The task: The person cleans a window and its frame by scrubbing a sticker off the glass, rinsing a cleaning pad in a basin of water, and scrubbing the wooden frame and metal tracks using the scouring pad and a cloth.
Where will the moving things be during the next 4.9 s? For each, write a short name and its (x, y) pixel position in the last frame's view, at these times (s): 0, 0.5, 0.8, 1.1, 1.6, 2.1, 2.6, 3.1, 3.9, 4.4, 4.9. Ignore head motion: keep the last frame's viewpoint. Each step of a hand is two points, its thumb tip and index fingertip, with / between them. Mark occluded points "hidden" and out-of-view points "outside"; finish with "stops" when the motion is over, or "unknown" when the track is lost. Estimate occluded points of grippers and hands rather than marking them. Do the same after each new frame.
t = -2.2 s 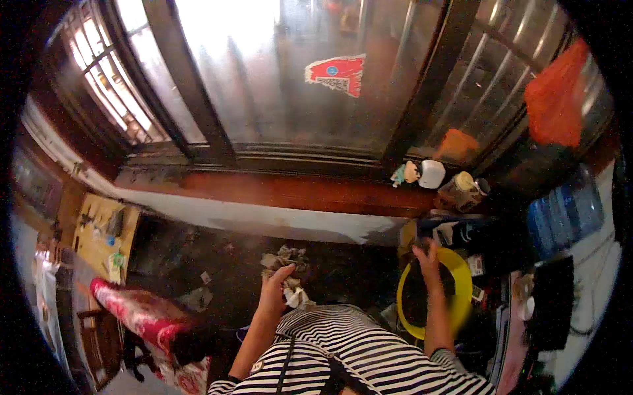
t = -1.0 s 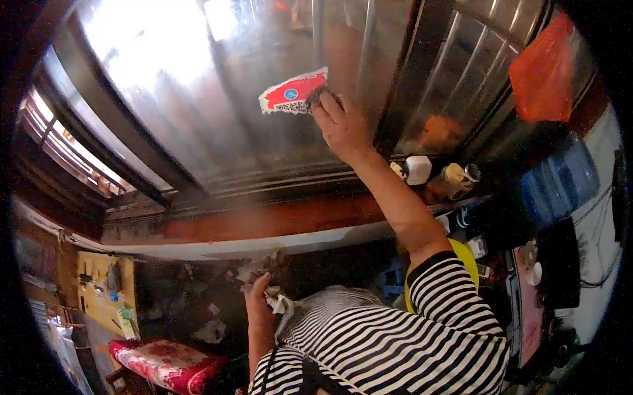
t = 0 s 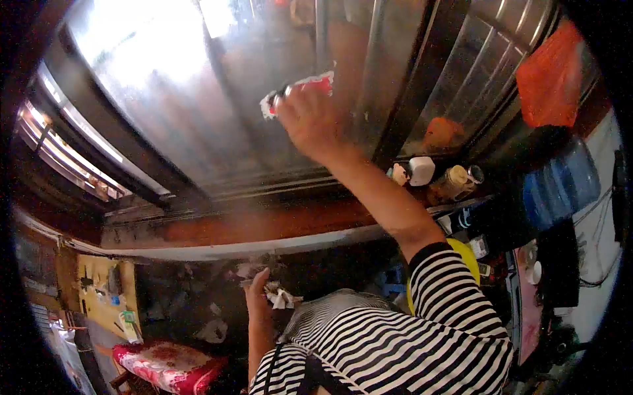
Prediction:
dark steel wool scouring pad: (277, 98) (302, 107) (301, 113) (302, 117) (283, 80) (299, 116) (358, 184) (426, 162) (376, 211) (290, 226) (219, 233)
gray cleaning rag: (257, 271) (250, 269) (250, 266) (265, 261) (259, 269) (265, 261) (295, 258) (334, 248) (297, 276) (241, 324) (180, 333)
crumpled white wipe: (282, 296) (275, 296) (276, 295) (285, 293) (282, 297) (284, 295) (303, 299) (331, 283) (319, 301) (263, 347) (200, 348)
left hand: (265, 273)/(267, 268) (261, 277)/(260, 268) (257, 270)/(261, 264) (267, 271)/(270, 264) (267, 276)/(265, 268) (268, 270)/(270, 262) (292, 269)/(297, 265) (329, 254)/(327, 253) (295, 280)/(297, 277) (234, 337)/(237, 329) (182, 340)/(188, 334)
right hand: (290, 115)/(285, 104) (308, 119)/(304, 112) (300, 122)/(296, 113) (302, 133)/(296, 125) (287, 105)/(284, 100) (303, 132)/(299, 127) (355, 184)/(360, 179) (423, 161)/(442, 138) (373, 212)/(377, 198) (288, 231)/(286, 214) (226, 240)/(214, 231)

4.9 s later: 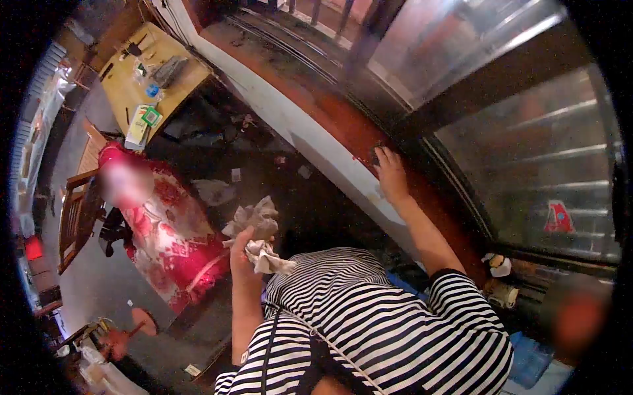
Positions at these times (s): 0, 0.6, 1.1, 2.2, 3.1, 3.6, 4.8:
dark steel wool scouring pad: (378, 155) (276, 72) (324, 51) (315, 46) (293, 23) (311, 34) (303, 28)
gray cleaning rag: (253, 219) (223, 112) (234, 45) (212, 21) (218, 27) (223, 29) (227, 28)
crumpled white wipe: (268, 258) (235, 143) (233, 67) (197, 32) (205, 40) (206, 42) (209, 44)
left hand: (250, 231)/(261, 227) (219, 116)/(231, 118) (226, 45)/(237, 50) (204, 20)/(212, 24) (210, 27)/(217, 30) (215, 28)/(224, 32) (219, 28)/(225, 34)
right hand: (376, 166)/(376, 149) (281, 79)/(273, 69) (328, 58)/(326, 48) (316, 51)/(319, 41) (287, 26)/(287, 28) (303, 38)/(302, 37) (299, 33)/(299, 31)

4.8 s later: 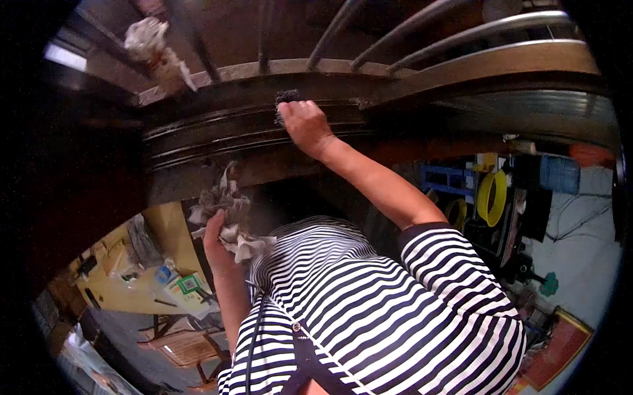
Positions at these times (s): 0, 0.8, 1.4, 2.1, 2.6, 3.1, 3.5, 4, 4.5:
dark steel wool scouring pad: (287, 102) (370, 119) (365, 123) (426, 160) (405, 132) (397, 120) (408, 123) (382, 137) (364, 104)
gray cleaning rag: (220, 201) (241, 189) (237, 188) (227, 184) (250, 171) (273, 180) (260, 181) (244, 183) (231, 191)
crumpled white wipe: (245, 244) (260, 239) (254, 234) (246, 232) (263, 223) (286, 228) (276, 232) (265, 231) (259, 230)
left hand: (216, 215)/(226, 208) (234, 207)/(245, 199) (228, 202)/(238, 195) (219, 200)/(229, 192) (240, 186)/(251, 180) (269, 196)/(276, 192) (255, 198)/(264, 194) (236, 197)/(248, 191) (227, 202)/(235, 192)
right hand: (290, 113)/(288, 110) (386, 132)/(381, 126) (371, 130)/(365, 121) (432, 161)/(431, 158) (414, 150)/(409, 133) (399, 130)/(391, 122) (405, 133)/(400, 123) (396, 148)/(389, 136) (365, 115)/(361, 110)

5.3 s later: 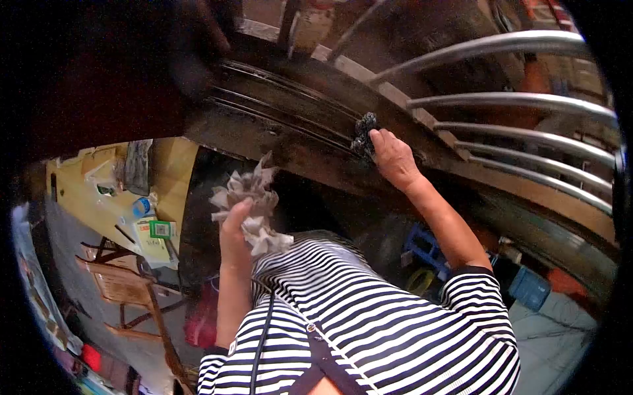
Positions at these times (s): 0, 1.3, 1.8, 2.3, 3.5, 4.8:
dark steel wool scouring pad: (366, 136) (241, 76) (260, 77) (224, 64) (343, 128) (355, 150)
gray cleaning rag: (247, 189) (230, 206) (230, 205) (230, 208) (234, 197) (221, 208)
crumpled white wipe: (265, 237) (259, 237) (257, 236) (257, 239) (256, 233) (246, 239)
left hand: (242, 201)/(258, 195) (237, 217)/(243, 210) (234, 214)/(242, 205) (234, 217)/(244, 208) (235, 205)/(244, 194) (221, 212)/(232, 205)
right hand: (377, 147)/(373, 138) (241, 91)/(237, 85) (262, 91)/(262, 88) (211, 78)/(210, 75) (347, 130)/(342, 124) (363, 159)/(363, 147)

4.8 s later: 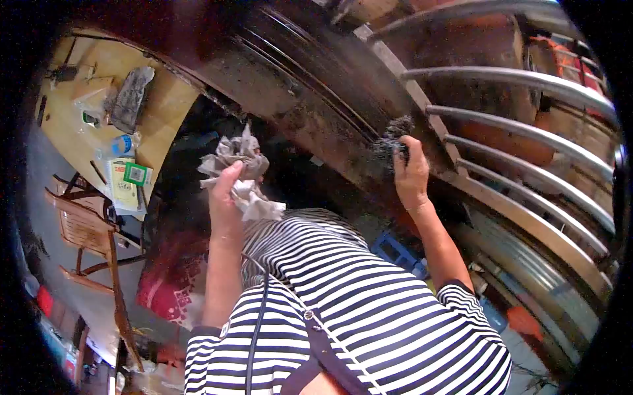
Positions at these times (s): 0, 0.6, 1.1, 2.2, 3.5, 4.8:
dark steel wool scouring pad: (393, 139) (425, 230) (350, 162) (283, 76) (401, 217) (323, 287)
gray cleaning rag: (235, 158) (284, 182) (175, 193) (207, 196) (238, 206) (386, 315)
crumpled white wipe: (256, 202) (281, 233) (187, 245) (216, 255) (227, 264) (334, 328)
left hand: (235, 163)/(248, 159) (265, 195)/(277, 185) (164, 199)/(184, 194) (194, 225)/(194, 206) (213, 224)/(231, 216) (387, 320)/(387, 311)
right hand: (397, 150)/(403, 139) (420, 232)/(430, 229) (339, 168)/(352, 157) (268, 101)/(271, 97) (405, 222)/(411, 218) (337, 292)/(340, 290)

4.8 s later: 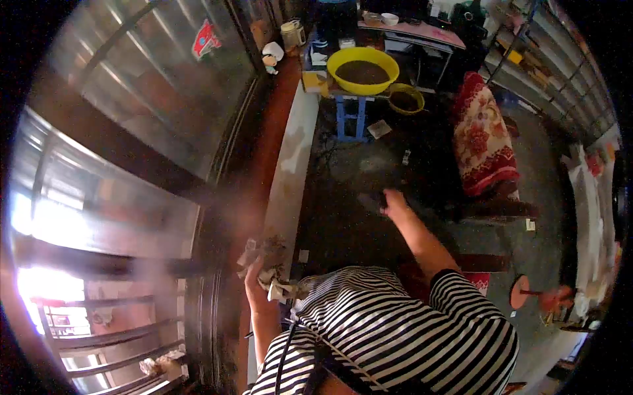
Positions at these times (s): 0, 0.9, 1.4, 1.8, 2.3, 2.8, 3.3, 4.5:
dark steel wool scouring pad: (379, 202) (326, 95) (367, 65) (364, 69) (378, 59) hidden hidden hidden
gray cleaning rag: (261, 256) (277, 87) (321, 60) (352, 39) (358, 47) (357, 70) (371, 53) (376, 51)
crumpled white wipe: (280, 287) (281, 106) (322, 70) (354, 44) (365, 52) (360, 60) (351, 90) (354, 48)
left hand: (258, 258)/(266, 248) (273, 85)/(281, 87) (319, 56)/(324, 58) (350, 38)/(352, 41) (361, 45)/(361, 50) (355, 52)/(353, 58) (347, 79)/(344, 84) (346, 39)/(346, 46)
right hand: (377, 188)/(377, 183) (331, 100)/(332, 95) (364, 65)/(363, 60) (367, 70)/(361, 68) (378, 60)/(375, 57) (360, 72)/(352, 67) (368, 47)/(363, 51) (371, 48)/(373, 50)

